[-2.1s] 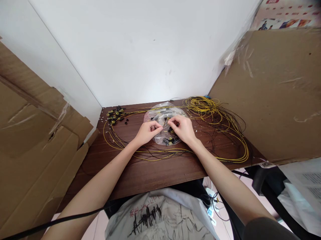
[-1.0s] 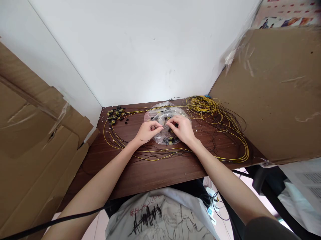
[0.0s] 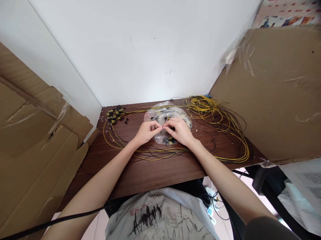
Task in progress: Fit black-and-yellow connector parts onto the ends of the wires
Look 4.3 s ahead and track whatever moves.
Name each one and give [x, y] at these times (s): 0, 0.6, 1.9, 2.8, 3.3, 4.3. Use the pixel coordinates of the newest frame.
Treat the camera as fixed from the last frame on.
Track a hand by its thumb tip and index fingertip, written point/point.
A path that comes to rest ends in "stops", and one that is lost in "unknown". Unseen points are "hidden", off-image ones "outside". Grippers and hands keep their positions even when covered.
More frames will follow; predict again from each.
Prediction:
right hand: [164, 128]/[164, 129] [169, 121]/[168, 123] [169, 122]/[169, 123] [166, 126]/[166, 127] [169, 123]/[168, 125] [165, 125]/[166, 128]

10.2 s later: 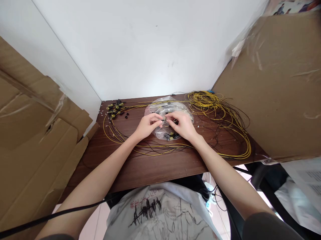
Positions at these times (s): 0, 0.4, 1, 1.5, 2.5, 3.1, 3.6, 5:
thin black wire: [166, 119] [164, 122] [165, 123] [164, 127] stops
right hand: [167, 120]/[164, 118] [165, 123]/[165, 124] [165, 123]/[165, 125] [167, 123]/[164, 124] [170, 124]/[164, 125] [175, 121]/[169, 122] [174, 120]/[169, 121] [178, 115]/[171, 117]

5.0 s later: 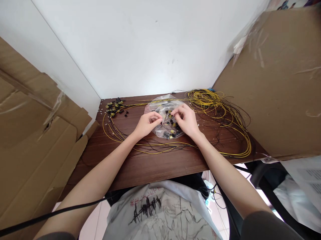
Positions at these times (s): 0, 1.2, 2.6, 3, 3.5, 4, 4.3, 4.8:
right hand: [177, 113]/[171, 115] [167, 127]/[168, 122] [170, 122]/[169, 120] [172, 119]/[170, 119] [179, 118]/[176, 118] [178, 118]/[175, 118] [179, 115]/[175, 114] [177, 121]/[177, 118]

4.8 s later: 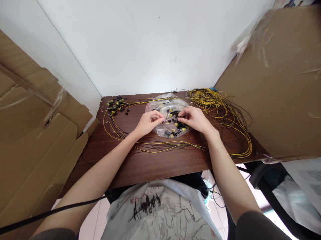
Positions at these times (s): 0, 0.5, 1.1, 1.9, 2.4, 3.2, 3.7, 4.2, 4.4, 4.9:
right hand: [179, 120]/[178, 117] [178, 122]/[176, 121] [178, 120]/[177, 122] [178, 117]/[177, 115] [185, 112]/[183, 113] [183, 119]/[181, 119] [182, 119]/[181, 119] [177, 123]/[178, 119] [176, 129]/[174, 121] [178, 122]/[175, 122]

